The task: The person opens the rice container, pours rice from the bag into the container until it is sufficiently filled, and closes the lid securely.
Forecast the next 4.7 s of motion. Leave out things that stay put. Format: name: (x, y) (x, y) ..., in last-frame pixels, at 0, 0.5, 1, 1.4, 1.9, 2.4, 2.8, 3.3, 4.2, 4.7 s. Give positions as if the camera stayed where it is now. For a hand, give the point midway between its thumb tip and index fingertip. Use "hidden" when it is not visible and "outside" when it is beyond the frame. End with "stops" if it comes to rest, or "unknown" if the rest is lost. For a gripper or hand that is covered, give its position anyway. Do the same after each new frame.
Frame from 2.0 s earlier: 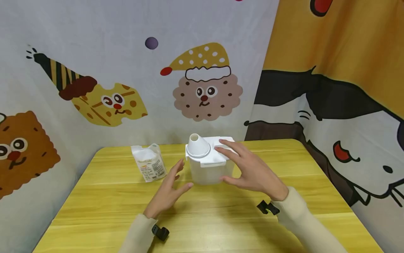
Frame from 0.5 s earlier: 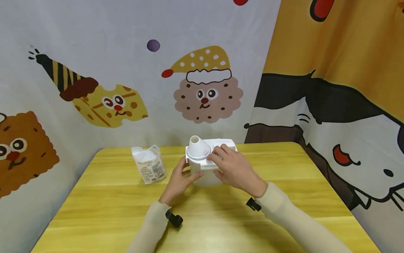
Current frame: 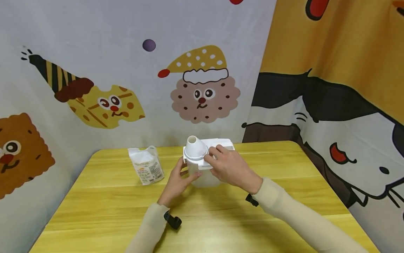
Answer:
right hand: (210, 164) (208, 164) (208, 164) (208, 165) (210, 164) (212, 167) (212, 168) (210, 167) (214, 168) (221, 157)

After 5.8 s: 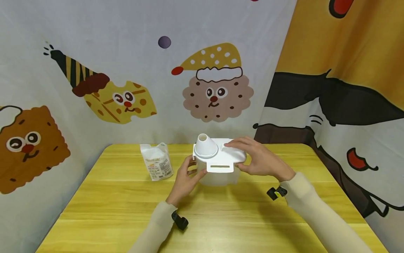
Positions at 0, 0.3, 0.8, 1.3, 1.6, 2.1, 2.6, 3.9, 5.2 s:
right hand: (232, 156) (231, 159) (229, 162) (230, 163) (232, 163) (230, 164) (225, 167) (229, 168) (220, 171)

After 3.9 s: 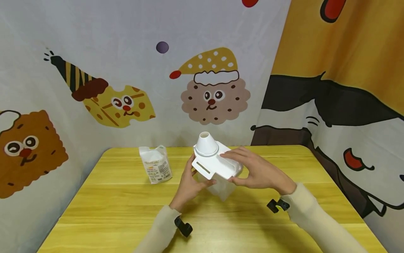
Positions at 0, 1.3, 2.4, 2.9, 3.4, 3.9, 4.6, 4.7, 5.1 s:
right hand: (227, 169) (218, 172) (224, 174) (225, 174) (226, 177) (224, 178) (224, 167) (224, 165) (224, 163)

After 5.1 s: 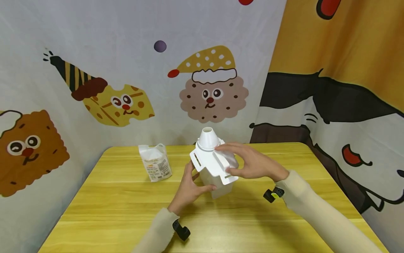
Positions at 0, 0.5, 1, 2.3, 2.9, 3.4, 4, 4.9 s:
left hand: (207, 170) (209, 170) (207, 171) (206, 172) (204, 170) (203, 175) (201, 175) (199, 169)
right hand: (222, 160) (222, 162) (219, 165) (217, 166) (213, 167) (218, 172) (218, 173) (207, 168)

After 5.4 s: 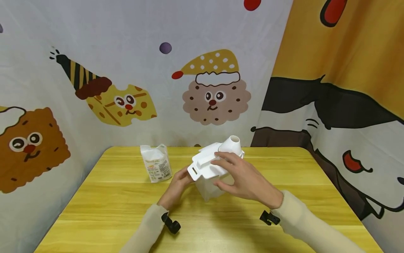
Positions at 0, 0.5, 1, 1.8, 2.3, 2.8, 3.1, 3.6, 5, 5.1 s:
left hand: (198, 170) (202, 175) (206, 177) stops
right hand: (214, 174) (220, 178) (223, 177) (223, 172) (224, 173) (224, 172) (223, 172) (222, 172) (225, 178) (226, 178)

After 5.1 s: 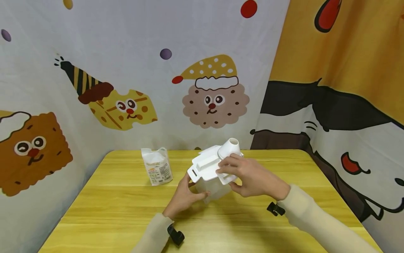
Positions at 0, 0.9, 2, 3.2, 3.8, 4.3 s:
right hand: (225, 180) (229, 158) (233, 150) (235, 156) (235, 156) (235, 159)

